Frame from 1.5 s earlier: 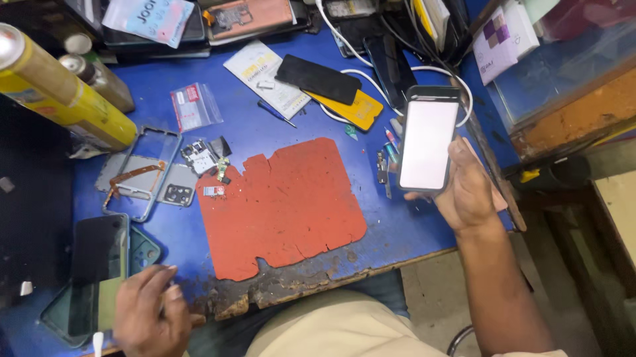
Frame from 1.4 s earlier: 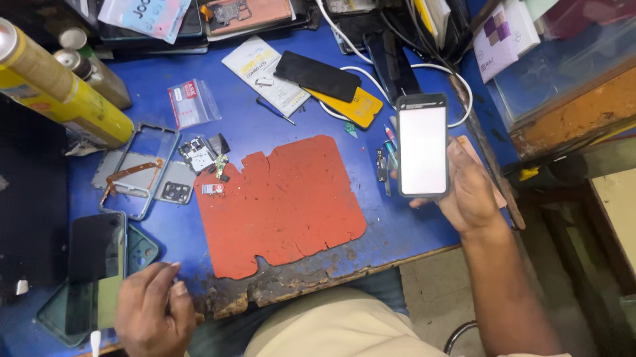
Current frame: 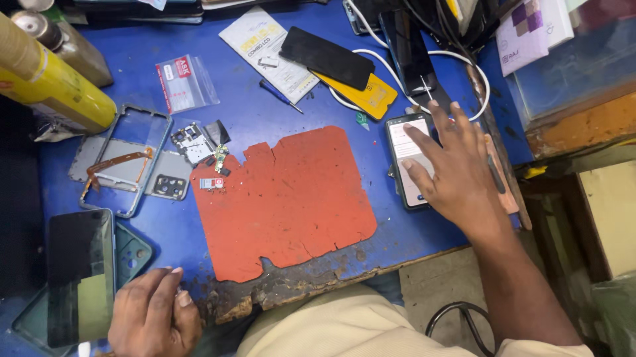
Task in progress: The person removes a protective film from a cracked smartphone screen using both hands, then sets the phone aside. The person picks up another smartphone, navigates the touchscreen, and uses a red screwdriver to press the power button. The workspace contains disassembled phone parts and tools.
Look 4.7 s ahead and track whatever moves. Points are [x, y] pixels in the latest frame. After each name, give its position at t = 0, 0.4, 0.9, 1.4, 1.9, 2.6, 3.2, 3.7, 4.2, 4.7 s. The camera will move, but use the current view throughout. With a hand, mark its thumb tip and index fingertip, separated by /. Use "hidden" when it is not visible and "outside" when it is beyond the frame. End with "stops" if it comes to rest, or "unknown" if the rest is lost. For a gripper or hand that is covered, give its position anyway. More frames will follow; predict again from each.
left hand: [180, 290]/[175, 270] [180, 291]/[175, 271] [178, 287]/[176, 268] [177, 287]/[175, 269] [177, 286]/[172, 270] [172, 290]/[171, 271] [170, 293]/[173, 271] [166, 290]/[170, 271] [168, 290]/[174, 272] [172, 292]/[176, 271]
right hand: [407, 165]/[409, 132] [442, 155]/[444, 129] [430, 159]/[428, 143] [430, 177]/[419, 171] [452, 180]/[447, 164] [435, 206]/[426, 191] [437, 186]/[437, 168] [447, 203]/[431, 195] [450, 203]/[436, 189] [450, 181]/[444, 169]

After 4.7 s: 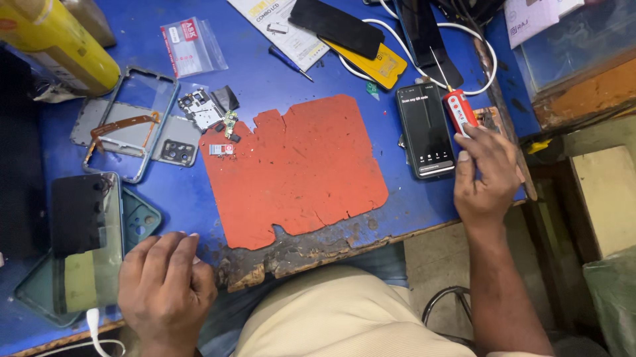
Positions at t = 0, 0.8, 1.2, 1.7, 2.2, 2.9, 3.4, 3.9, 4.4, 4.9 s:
left hand: [186, 257]/[190, 236] [185, 250]/[191, 232] [190, 248]/[196, 230] [193, 251]/[197, 233] [195, 250]/[199, 233] stops
right hand: [464, 152]/[459, 140] [475, 153]/[470, 151] [472, 153]/[469, 152] [475, 149]/[475, 146] [477, 164]/[471, 162] [472, 173]/[465, 171] [471, 174]/[465, 172] [478, 169]/[470, 166] [433, 145]/[454, 125] [447, 137]/[462, 124]

